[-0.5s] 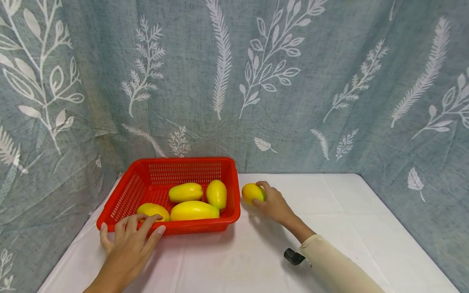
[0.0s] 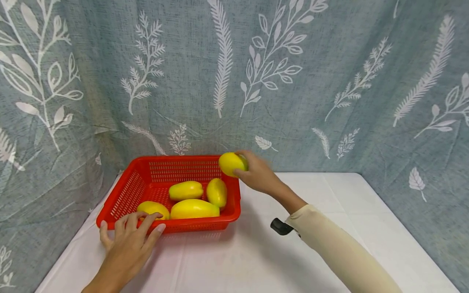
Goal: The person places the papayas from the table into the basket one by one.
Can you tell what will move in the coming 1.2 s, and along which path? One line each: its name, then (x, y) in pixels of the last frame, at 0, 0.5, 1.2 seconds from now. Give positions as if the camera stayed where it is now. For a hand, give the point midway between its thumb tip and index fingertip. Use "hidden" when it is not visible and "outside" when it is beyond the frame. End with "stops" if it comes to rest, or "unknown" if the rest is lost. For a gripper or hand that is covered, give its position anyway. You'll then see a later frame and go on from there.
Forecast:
small yellow papaya: (232, 164) (210, 170) hidden
right hand: (225, 162) (204, 166) unknown

